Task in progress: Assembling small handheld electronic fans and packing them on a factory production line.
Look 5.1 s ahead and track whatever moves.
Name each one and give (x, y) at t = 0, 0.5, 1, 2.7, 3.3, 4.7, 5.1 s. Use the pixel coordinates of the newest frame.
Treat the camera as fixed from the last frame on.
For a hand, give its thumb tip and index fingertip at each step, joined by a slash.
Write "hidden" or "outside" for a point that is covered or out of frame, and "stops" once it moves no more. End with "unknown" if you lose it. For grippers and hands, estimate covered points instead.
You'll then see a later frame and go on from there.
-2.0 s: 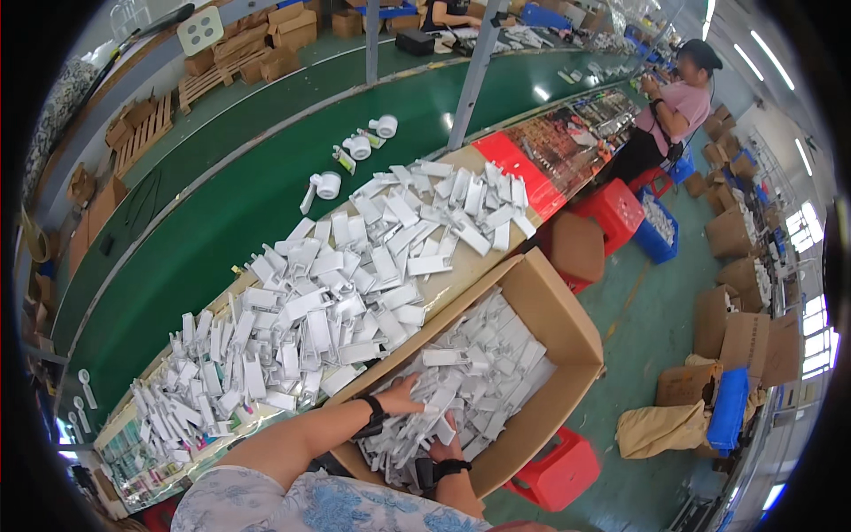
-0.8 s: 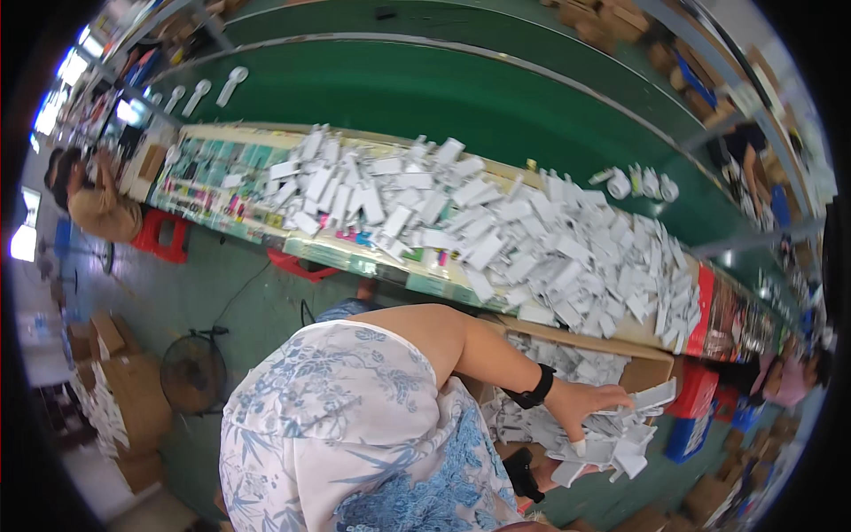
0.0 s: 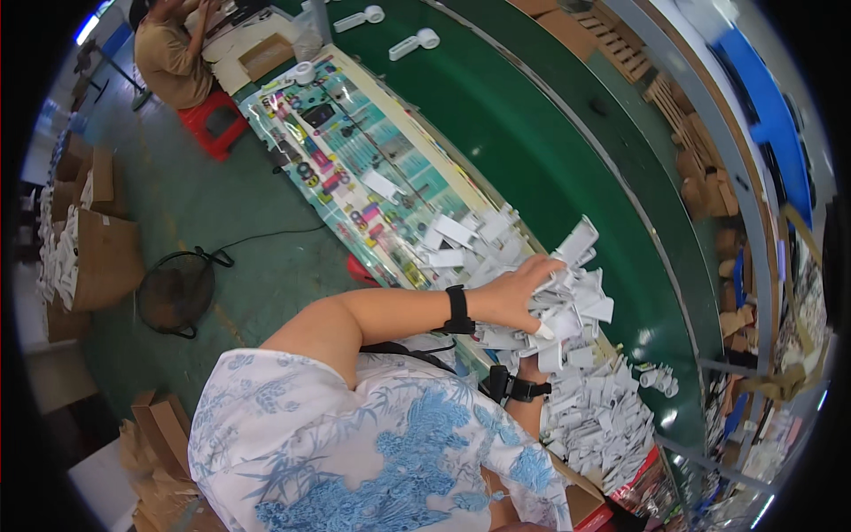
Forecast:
bunch of white plastic covers: (565, 303) (510, 236) (414, 201) hidden hidden hidden hidden
white handheld fan: (647, 371) (647, 371) (647, 371) (647, 371) (647, 352) (570, 380) (551, 391)
left hand: (541, 333)/(561, 265) (495, 273)/(491, 209) (411, 208)/(382, 192) (562, 410)/(567, 409) (582, 334)/(586, 332) (550, 384)/(552, 379) (533, 391)/(539, 379)
right hand: (568, 333)/(559, 311) (524, 260)/(519, 244) (430, 195)/(433, 180) (644, 391)/(651, 387) (648, 371)/(663, 357) (591, 403)/(599, 388) (566, 414)/(582, 382)

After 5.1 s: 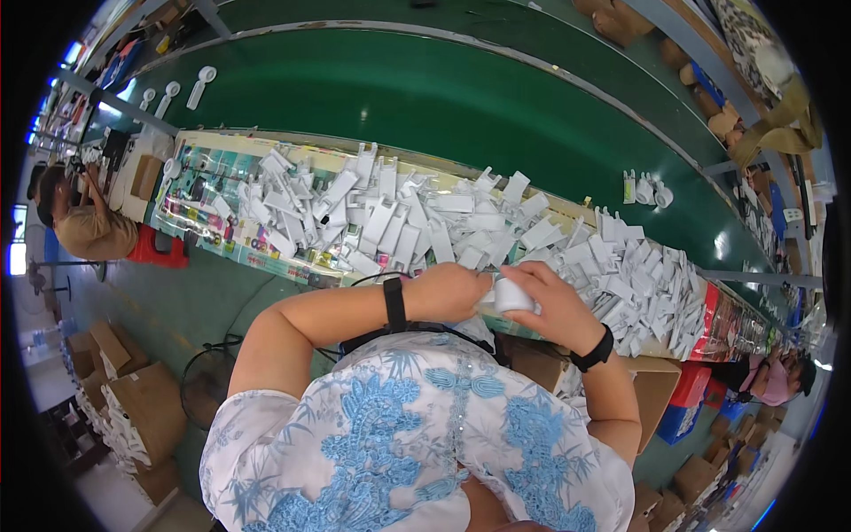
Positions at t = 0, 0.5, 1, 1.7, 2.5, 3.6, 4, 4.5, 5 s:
white handheld fan: (500, 294) (493, 284) (457, 207) (463, 204) (461, 221) (501, 124) (484, 118) (487, 131) (484, 134)
white plastic handle cover: hidden hidden hidden (489, 233) (483, 233) (521, 159) (505, 143) (510, 153) (503, 156)
left hand: (471, 305)/(473, 289) (469, 298)/(470, 287) (455, 201)/(470, 204) (458, 203)/(469, 193) (469, 225)/(468, 191) (509, 121)/(510, 114) (491, 115)/(492, 108) (489, 128)/(494, 124) (487, 129)/(494, 127)
right hand: (514, 315)/(511, 270) (509, 293)/(501, 250) (525, 219)/(521, 198) (479, 235)/(497, 193) (483, 235)/(503, 177) (537, 162)/(545, 175) (520, 155)/(533, 166) stops

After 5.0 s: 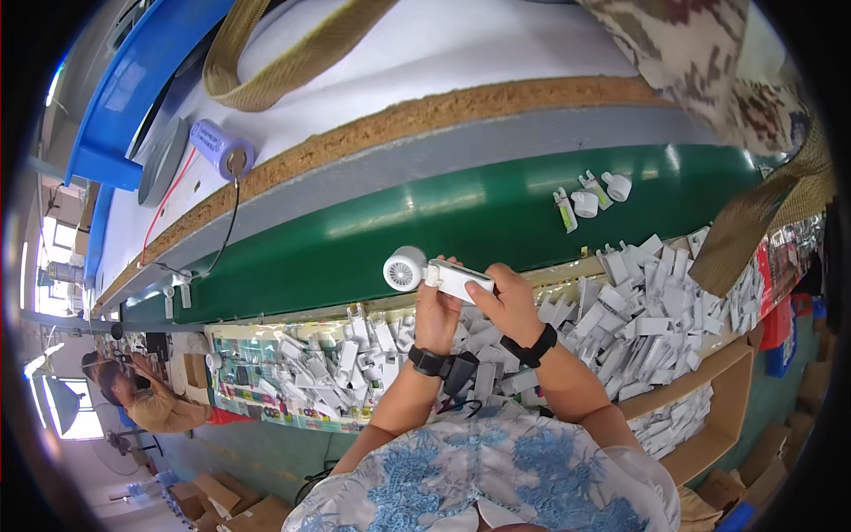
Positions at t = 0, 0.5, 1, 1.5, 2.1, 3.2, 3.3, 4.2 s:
white handheld fan: (432, 274) (370, 271) (308, 268) stops
white handheld fan: (577, 206) (525, 241) (467, 278) (465, 381) (492, 392) (471, 406) (445, 386) (439, 370)
white plastic handle cover: (463, 283) (387, 283) (311, 281) stops
left hand: (431, 270)/(440, 259) (385, 227)/(378, 225) (452, 267)/(476, 262) (444, 358)/(467, 358) (475, 408)/(485, 394) (466, 411)/(471, 406) (456, 388)/(466, 383) (442, 359)/(453, 347)
right hand: (471, 288)/(488, 286) (568, 224)/(574, 227) (492, 315)/(486, 314) (511, 385)/(509, 336) (534, 366)/(513, 358) (519, 359)/(507, 342) (557, 296)/(562, 290) (563, 326)/(548, 319)

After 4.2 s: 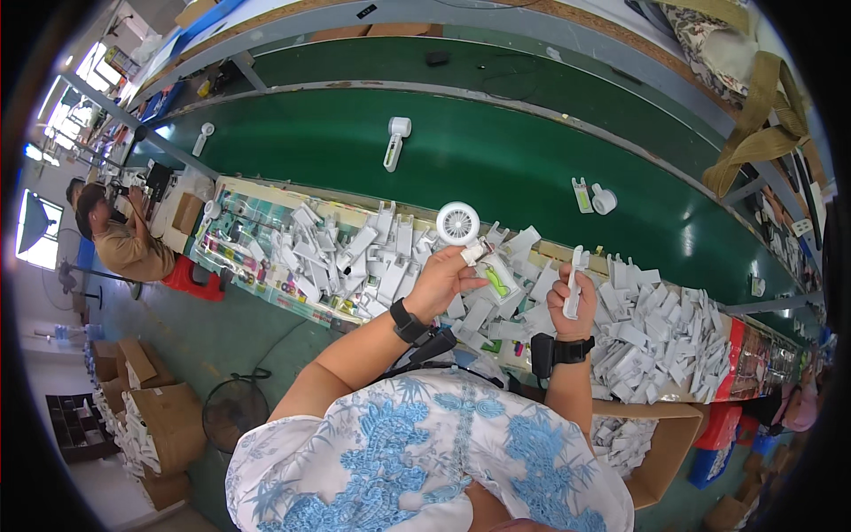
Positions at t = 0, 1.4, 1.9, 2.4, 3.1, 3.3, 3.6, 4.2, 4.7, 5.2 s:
white handheld fan: (473, 253) (479, 214) (452, 168) (455, 151) (421, 155) stops
white handheld fan: (594, 198) (594, 198) (570, 199) (549, 188) (527, 303) (527, 325) (524, 329) (523, 325) (503, 337) (495, 293)
white plastic handle cover: (574, 282) (511, 246) (468, 195) (440, 163) (409, 167) stops
left hand: (472, 252)/(485, 248) (483, 217)/(486, 201) (453, 167)/(448, 159) (479, 160)/(483, 162) (489, 301)/(499, 267) (501, 274)/(525, 302) (497, 300)/(519, 310) (491, 335)/(502, 329) (475, 346)/(479, 331) (496, 295)/(502, 301)
right hand: (577, 274)/(567, 264) (517, 257)/(524, 267) (576, 204)/(593, 197) (552, 210)/(555, 174) (549, 323)/(551, 283) (564, 351)/(572, 326) (566, 349)/(573, 324) (566, 335)/(552, 309) (521, 359)/(519, 315) (541, 280)/(548, 268)

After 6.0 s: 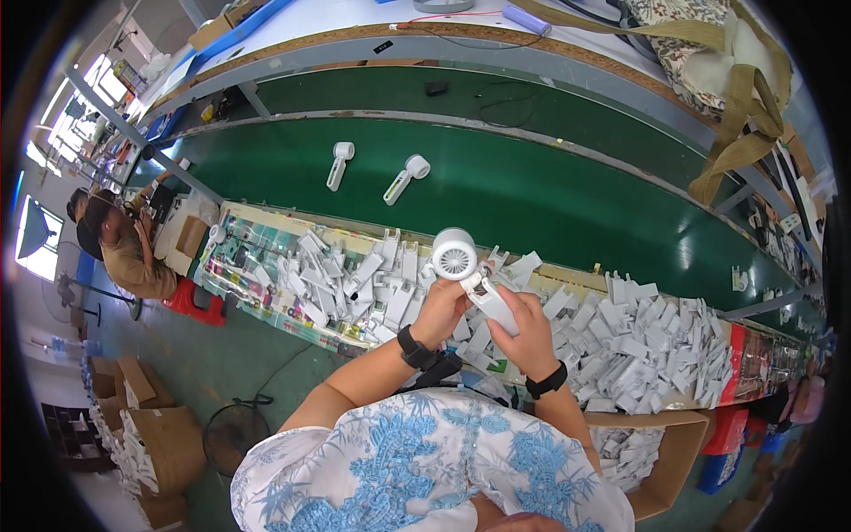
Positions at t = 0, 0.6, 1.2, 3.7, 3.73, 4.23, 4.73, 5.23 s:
white handheld fan: (469, 278) (467, 288) (469, 289) (450, 230) (451, 230) (465, 238) (458, 218) (444, 178)
white plastic handle cover: (496, 307) (497, 312) (499, 311) (485, 242) (487, 242) (489, 249) (460, 244) hidden
left hand: (471, 276)/(483, 263) (472, 295)/(476, 265) (473, 296)/(482, 267) (462, 228)/(458, 209) (462, 229)/(459, 210) (465, 236)/(478, 234) (463, 224)/(459, 219) (442, 189)/(433, 180)
right hand: (493, 324)/(502, 290) (495, 330)/(499, 290) (497, 329)/(500, 288) (505, 242)/(498, 244) (506, 244)/(502, 247) (488, 267)/(505, 263) (503, 302)/(509, 298) (509, 316)/(514, 313)

